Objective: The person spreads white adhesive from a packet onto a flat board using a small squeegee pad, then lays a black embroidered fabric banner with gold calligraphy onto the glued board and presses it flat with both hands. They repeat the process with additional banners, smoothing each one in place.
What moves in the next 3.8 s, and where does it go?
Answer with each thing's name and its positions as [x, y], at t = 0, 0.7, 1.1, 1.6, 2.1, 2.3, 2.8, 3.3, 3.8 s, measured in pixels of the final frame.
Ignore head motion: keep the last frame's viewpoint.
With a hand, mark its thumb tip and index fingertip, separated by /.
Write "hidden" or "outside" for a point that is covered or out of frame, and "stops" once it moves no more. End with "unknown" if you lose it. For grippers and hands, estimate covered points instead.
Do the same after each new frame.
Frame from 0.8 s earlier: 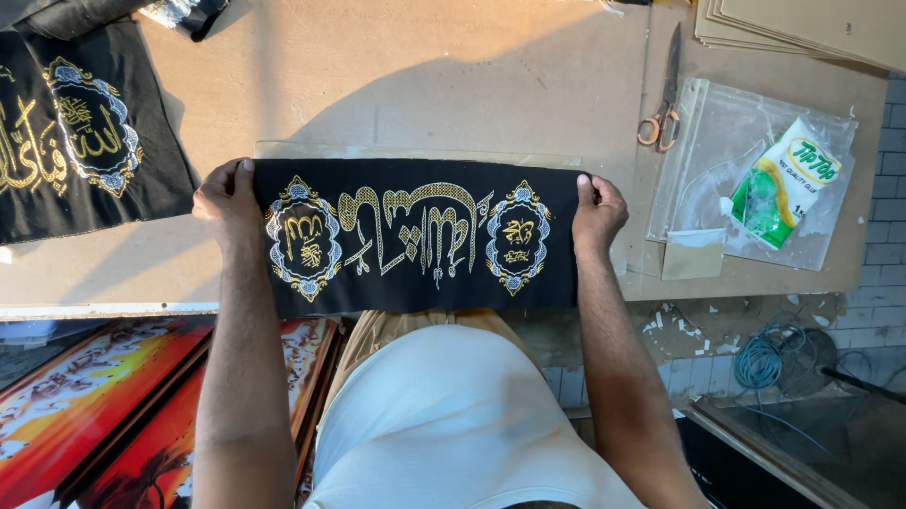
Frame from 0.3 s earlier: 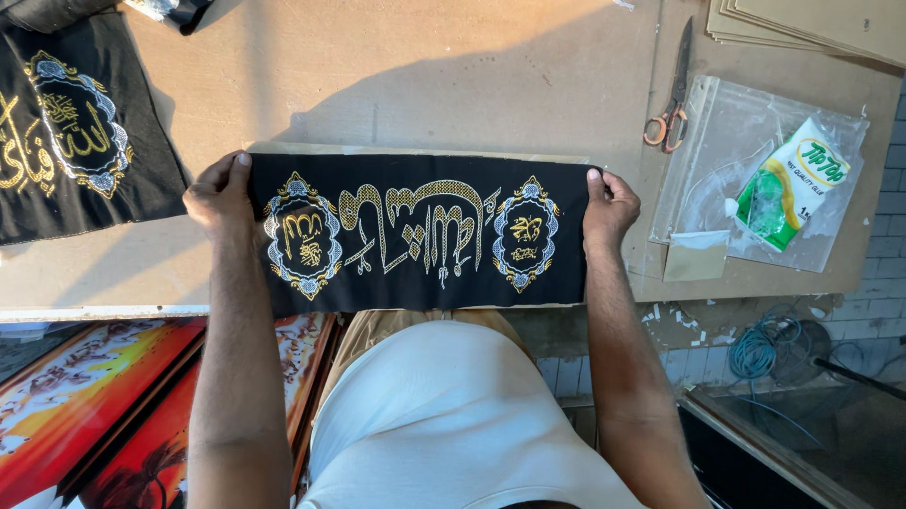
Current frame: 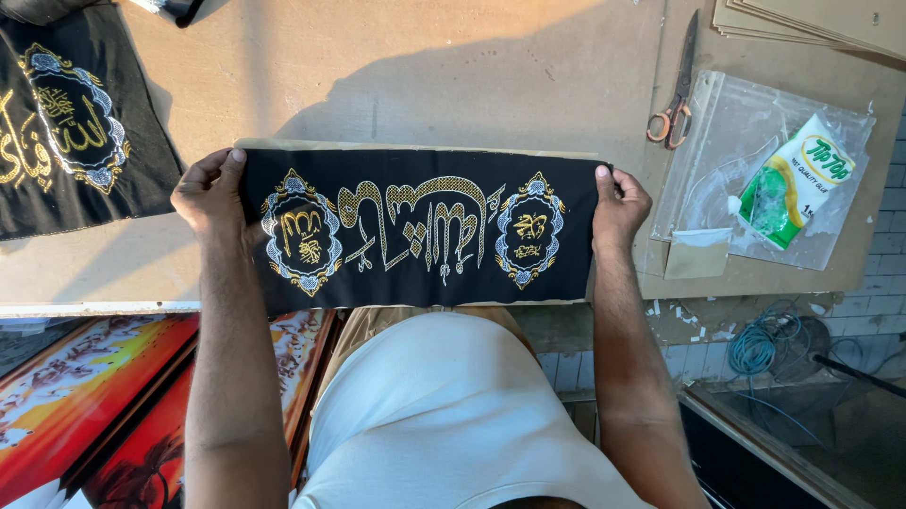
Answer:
black banner with gold calligraphy: [420, 228] [420, 229] [422, 227] [441, 206] [443, 174] [441, 173] [428, 126] [444, 188] [442, 190]
thin tan rectangular board: [420, 222] [420, 222] [424, 225] [438, 206] [439, 174] [437, 173] [426, 126] [444, 188] [442, 188]
left hand: [240, 153]/[234, 152] [224, 152]/[217, 157] [231, 189]/[241, 190] [252, 195]/[240, 182] [225, 145]/[218, 133] [218, 144]/[214, 134] [201, 142]/[197, 138] [260, 158]/[245, 146] [366, 176]/[312, 117]
right hand: [600, 168]/[603, 170] [613, 171]/[608, 173] [604, 191]/[594, 189] [631, 214]/[614, 206] [640, 198]/[625, 184] [663, 200]/[628, 193] [651, 223]/[641, 226] [618, 250]/[621, 256] [532, 190]/[586, 153]

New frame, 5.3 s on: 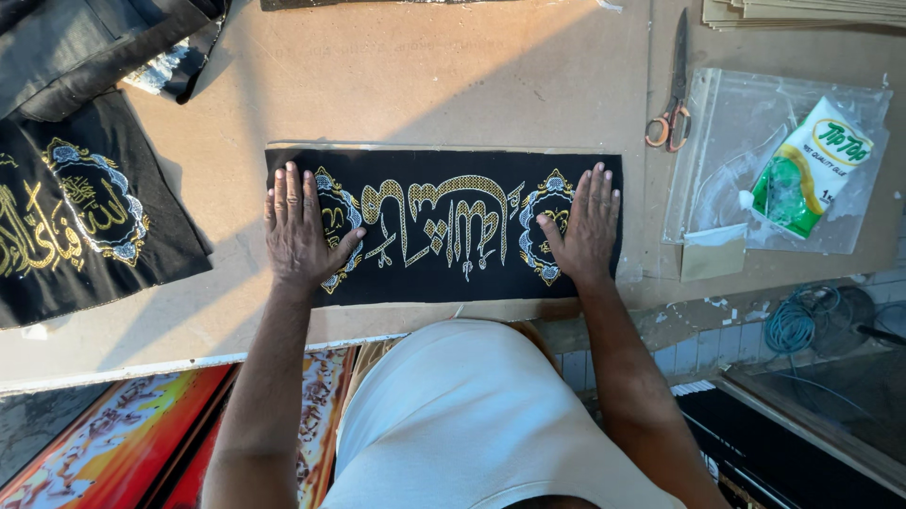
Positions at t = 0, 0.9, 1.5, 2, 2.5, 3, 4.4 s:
left hand: [365, 231]/[305, 173] [369, 240]/[299, 166] [369, 235]/[297, 167] [357, 235]/[295, 178] [356, 251]/[308, 192] [343, 229]/[279, 172] [349, 209]/[291, 156]
right hand: [540, 217]/[592, 173] [461, 244]/[506, 182] [555, 204]/[608, 161] [552, 245]/[609, 200] [556, 245]/[615, 202] [555, 245]/[613, 201] [537, 203]/[591, 157]

